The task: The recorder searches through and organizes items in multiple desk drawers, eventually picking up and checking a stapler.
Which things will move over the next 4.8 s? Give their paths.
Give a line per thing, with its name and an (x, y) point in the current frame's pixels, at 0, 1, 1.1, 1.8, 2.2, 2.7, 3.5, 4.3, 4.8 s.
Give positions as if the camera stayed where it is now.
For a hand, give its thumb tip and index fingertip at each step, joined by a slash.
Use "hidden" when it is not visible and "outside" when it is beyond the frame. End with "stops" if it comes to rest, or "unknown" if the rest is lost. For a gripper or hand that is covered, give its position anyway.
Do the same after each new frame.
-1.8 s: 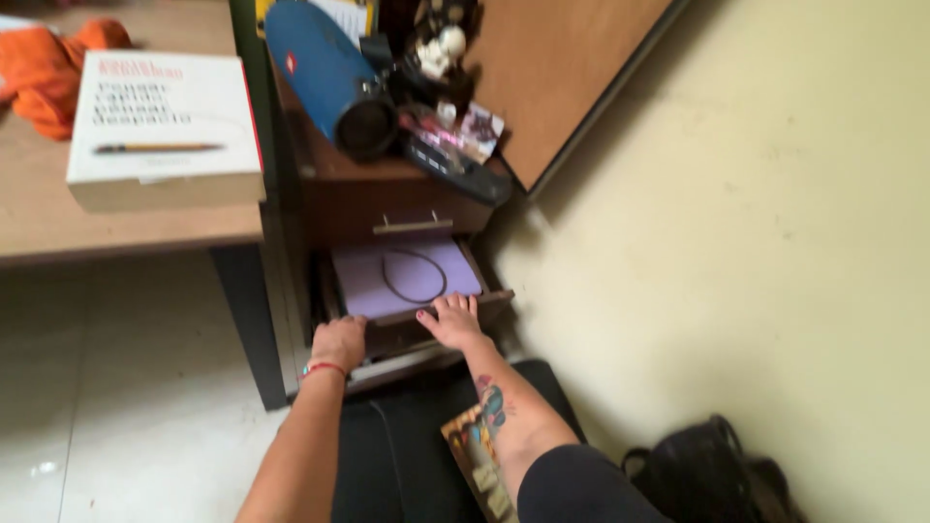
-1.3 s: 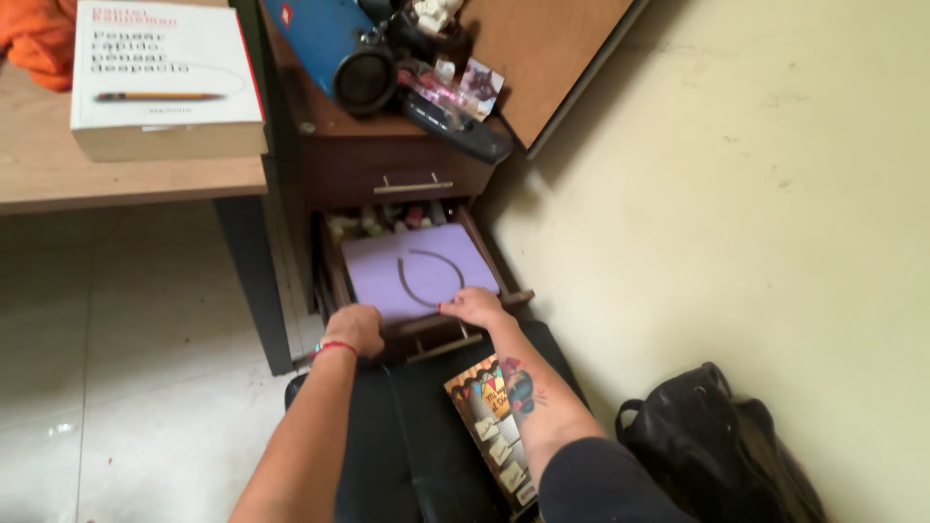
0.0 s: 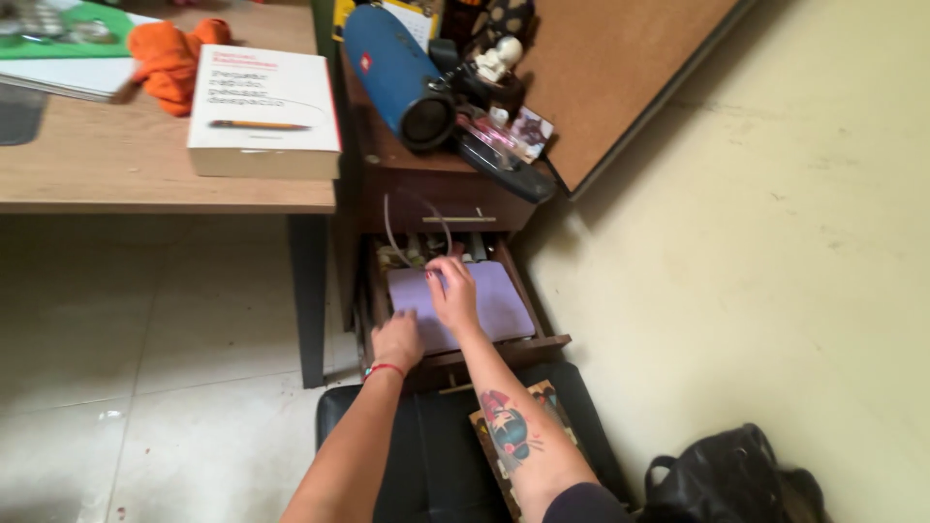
thin dark headband: (417, 232) (254, 109) (254, 109) (254, 109) (254, 109) (254, 109) (254, 109) hidden hidden
tablet in purple case: (477, 305) (477, 305) (477, 305) (454, 304) (458, 299) (464, 269) (399, 176) (264, 98) (254, 86)
left hand: (412, 336)/(414, 314) (370, 261)/(374, 232) (398, 297)/(405, 275) (430, 338)/(386, 312) (422, 304)/(394, 307) (444, 266)/(439, 259) (340, 204)/(330, 176) (299, 149)/(249, 151) (289, 125)/(234, 154)
right hand: (430, 274)/(430, 269) (416, 233)/(408, 225) (438, 273)/(431, 267) (455, 337)/(454, 322) (470, 333)/(466, 312) (511, 292)/(524, 304) (473, 203)/(497, 194) (390, 188)/(384, 166) (446, 272)/(444, 253)

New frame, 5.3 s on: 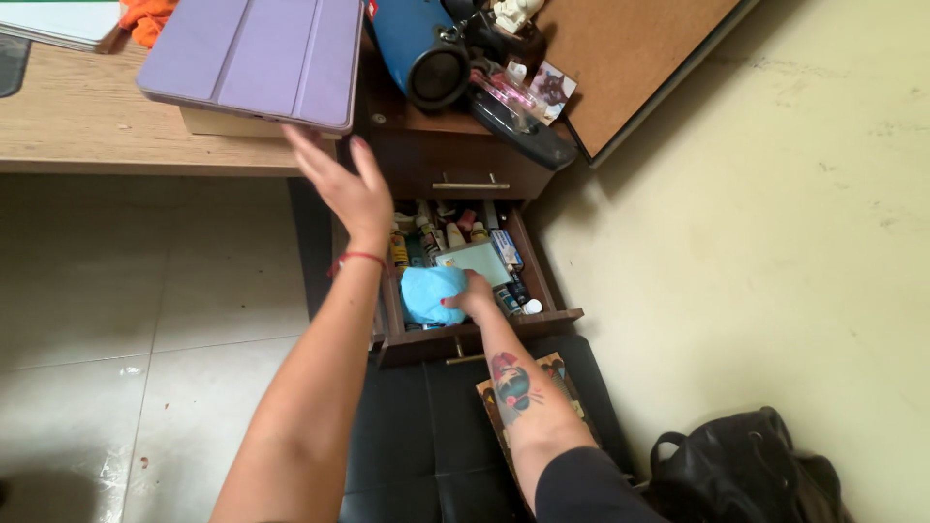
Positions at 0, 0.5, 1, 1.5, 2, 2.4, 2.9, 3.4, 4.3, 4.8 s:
bright blue plastic pouch: (433, 295) (456, 207) (299, 49) (266, 61) stops
pack of pale blue paper: (477, 264) (477, 264) (477, 264) (477, 264) (458, 279) (474, 274) (486, 258) (470, 239) (430, 270) (443, 251)
small pale blue paper pad: hidden hidden hidden hidden hidden hidden (476, 295) (476, 295) (475, 290) (516, 214)
left hand: (351, 136)/(276, 130) (413, 202)/(401, 180) (279, 100)/(218, 63) (299, 161)/(274, 116) (417, 310)/(400, 283) (421, 319)/(418, 288) (428, 309)/(431, 292) (445, 251)/(440, 231) (409, 282)/(404, 270) (427, 264)/(423, 250)
right hand: (442, 304)/(463, 271) (471, 229)/(476, 213) (348, 91)/(376, 83) (381, 130)/(382, 115) (479, 279)/(478, 265) (467, 318)/(449, 269) (498, 270)/(502, 258) (507, 232)/(506, 218) (480, 289)/(487, 287) (527, 225)/(540, 209)

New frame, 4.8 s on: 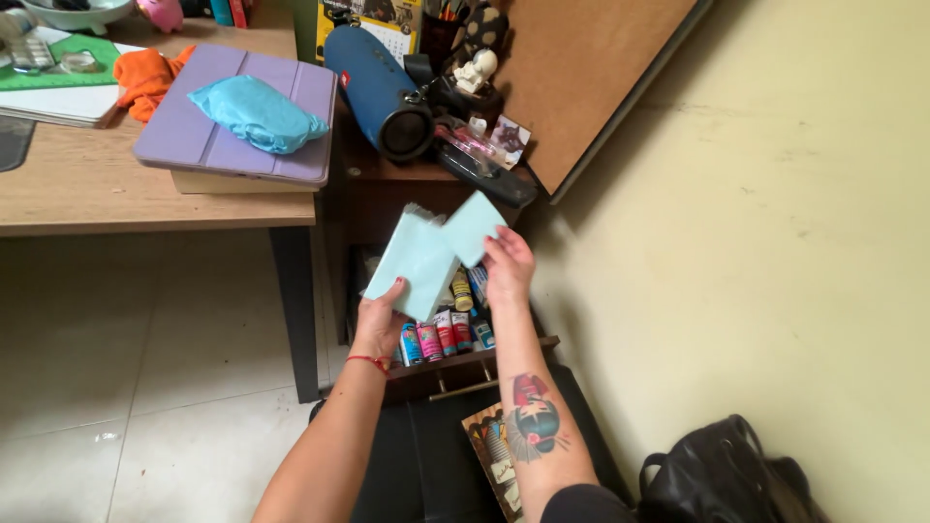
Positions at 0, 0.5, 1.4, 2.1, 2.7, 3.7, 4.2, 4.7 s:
pack of pale blue paper: (414, 264) (411, 252) (360, 202) (43, 148) (36, 149) (62, 178) stops
small pale blue paper pad: (474, 228) (442, 218) (369, 157) (52, 143) (33, 143) (60, 162) stops
left hand: (402, 280)/(399, 269) (403, 262)/(405, 249) (342, 201)/(327, 191) (2, 156)/outside (9, 163)/outside (360, 245)/(359, 225) (389, 353)/(379, 321) (399, 376)/(381, 320)
right hand: (487, 240)/(498, 227) (455, 226)/(470, 212) (393, 156)/(402, 144) (63, 133)/(70, 80) (43, 166)/(57, 166) (386, 232)/(378, 215) (441, 327)/(437, 318) (407, 336)/(407, 302)

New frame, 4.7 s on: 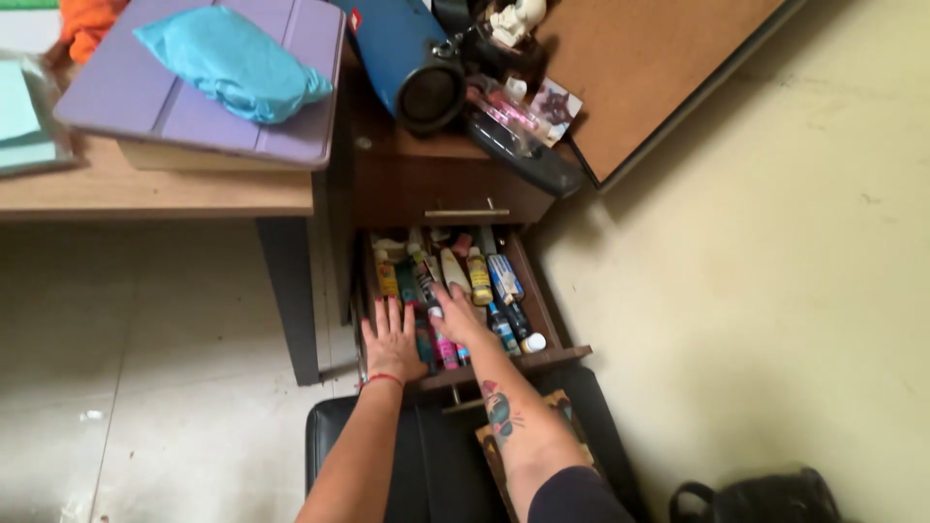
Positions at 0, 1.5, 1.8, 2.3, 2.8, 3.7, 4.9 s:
white paper pack in clear wrap: hidden (425, 276) (425, 276) (425, 279) (427, 276) (463, 261) (488, 255)
black and yellow-green tube: (424, 276) (404, 279) stops
left hand: (426, 367)/(408, 301) (431, 360)/(418, 287) (432, 362)/(413, 283) (424, 342)/(420, 297) (423, 339)/(417, 293) (401, 329)/(414, 291) (440, 252)/(435, 232)
right hand: (433, 319)/(436, 281) (421, 299)/(421, 288) (426, 291)/(425, 291) (434, 311)/(439, 288) (429, 294)/(434, 282) (479, 260)/(486, 254) (520, 277)/(521, 262)

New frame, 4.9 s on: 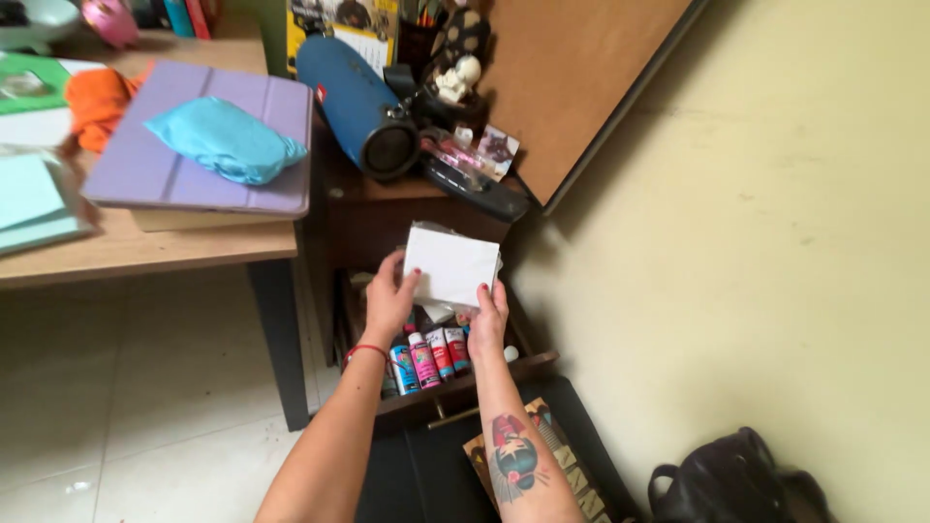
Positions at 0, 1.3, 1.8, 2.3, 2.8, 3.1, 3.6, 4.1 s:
white paper pack in clear wrap: (450, 267) (38, 94) outside (5, 197) (5, 197) (5, 197) hidden hidden
left hand: (407, 269)/(401, 254) (70, 161)/(33, 150) (20, 196)/outside (166, 150)/(147, 106) (386, 303)/(397, 269) (383, 363)/(382, 340) (388, 402)/(380, 354) (395, 402)/(380, 347)
right hand: (482, 284)/(482, 272) (147, 140)/(102, 85) (62, 204)/(34, 178) (192, 146)/(174, 110) (411, 282)/(400, 272) (404, 359)/(402, 336) (408, 402)/(386, 349) (423, 342)/(437, 315)

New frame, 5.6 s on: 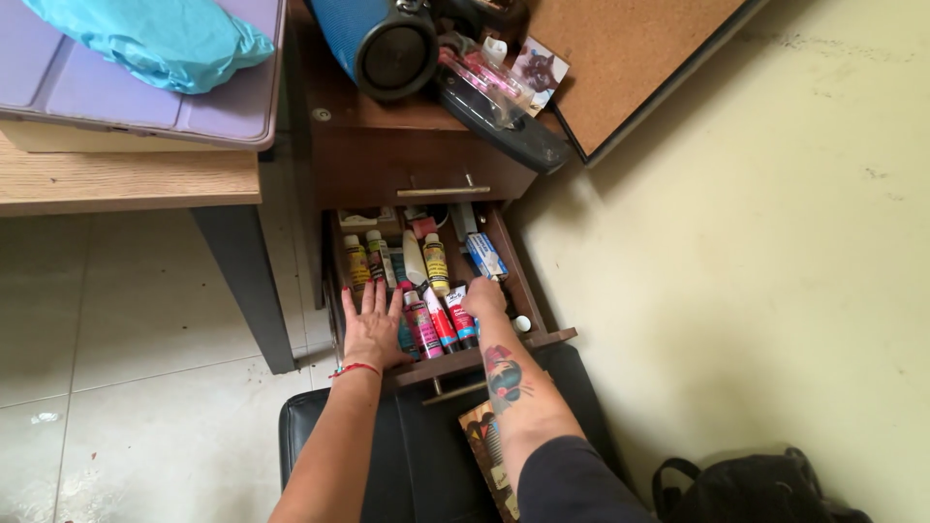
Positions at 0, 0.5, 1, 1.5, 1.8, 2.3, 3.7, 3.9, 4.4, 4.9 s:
yellow bottle with white cap: (436, 263) (436, 263) (436, 263) (436, 263) (436, 263) (457, 250) (459, 259) stops
right hand: (469, 299)/(471, 292) (465, 285)/(469, 283) (447, 291)/(456, 268) (413, 291)/(407, 266) (438, 273)/(436, 260) (444, 279)/(445, 271) (469, 322)/(478, 288) (467, 333)/(467, 299) (464, 303)/(468, 296) (491, 307)/(508, 296)

